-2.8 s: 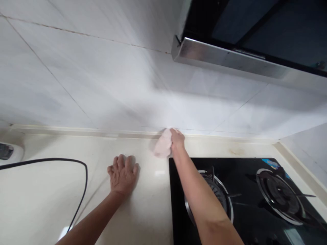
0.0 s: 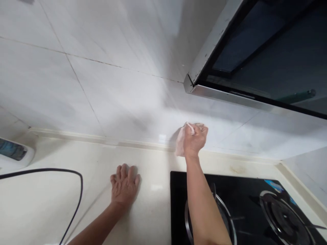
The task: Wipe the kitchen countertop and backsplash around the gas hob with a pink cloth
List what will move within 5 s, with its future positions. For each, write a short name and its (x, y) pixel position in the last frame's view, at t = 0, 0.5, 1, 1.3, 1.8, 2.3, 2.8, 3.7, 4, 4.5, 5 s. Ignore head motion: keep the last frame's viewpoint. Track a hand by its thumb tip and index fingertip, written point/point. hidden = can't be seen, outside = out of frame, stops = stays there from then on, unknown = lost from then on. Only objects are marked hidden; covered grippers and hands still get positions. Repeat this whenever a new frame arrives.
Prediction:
pink cloth: (182, 140) (163, 138) (197, 150) (216, 157) (241, 130) (241, 130) (237, 149) (241, 128) (219, 156) (217, 160) (223, 157)
right hand: (188, 125)/(186, 124) (164, 133)/(162, 132) unknown

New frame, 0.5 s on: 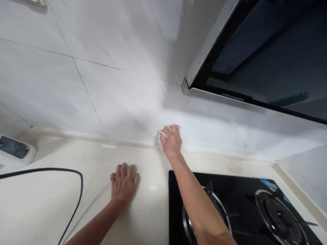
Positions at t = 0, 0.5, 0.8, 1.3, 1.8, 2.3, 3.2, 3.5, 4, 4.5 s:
pink cloth: (162, 138) (195, 150) (214, 157) (238, 131) (238, 131) (234, 150) (237, 129) (216, 156) (215, 160) (221, 157)

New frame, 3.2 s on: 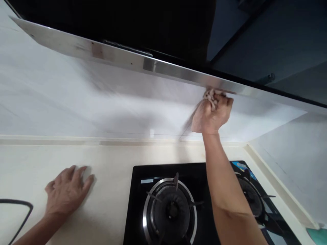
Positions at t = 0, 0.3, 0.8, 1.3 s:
pink cloth: (201, 114) (186, 146) (186, 150) (192, 146)
right hand: (209, 104)/(211, 100) (188, 136)/(189, 136) (188, 140)/(189, 140) (192, 137)/(193, 136)

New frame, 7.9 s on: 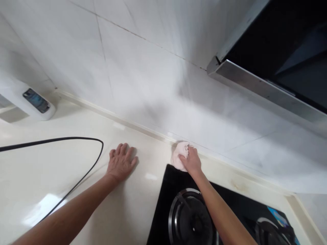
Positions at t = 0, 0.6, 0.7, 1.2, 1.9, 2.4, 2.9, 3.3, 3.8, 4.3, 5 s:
pink cloth: (180, 154) (152, 128) (161, 134) (191, 153) (187, 152) (194, 161) (201, 163) (198, 168) (224, 176) (219, 173) (221, 173)
right hand: (180, 154)/(185, 149) (149, 133)/(143, 126) (164, 139)/(159, 132) (195, 153)/(197, 146) (189, 155)/(186, 143) (197, 154)/(202, 153) (218, 155)/(216, 158) (208, 163)/(207, 166) (250, 175)/(248, 177) (237, 162)/(237, 166) (236, 165)/(240, 164)

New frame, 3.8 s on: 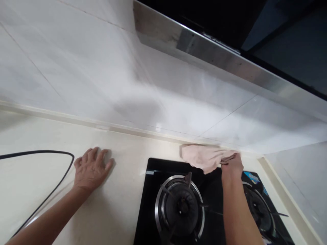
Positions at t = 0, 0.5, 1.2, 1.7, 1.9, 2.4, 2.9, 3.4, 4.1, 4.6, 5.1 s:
pink cloth: (205, 157) (201, 155) stops
right hand: (226, 150)/(225, 153) (215, 142)/(215, 145) (214, 144)/(217, 143) (209, 141)/(209, 142) (210, 140)/(210, 142) (214, 142)/(215, 143) (215, 146)/(220, 148) (214, 140)/(216, 142) (217, 142)/(219, 143) (216, 140)/(217, 142) (217, 139)/(217, 142)

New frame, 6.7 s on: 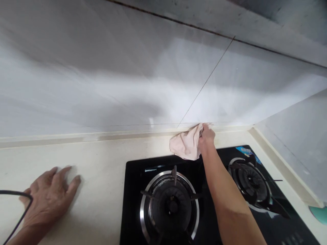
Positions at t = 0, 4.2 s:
right hand: (202, 124)/(202, 125) (196, 123)/(194, 127)

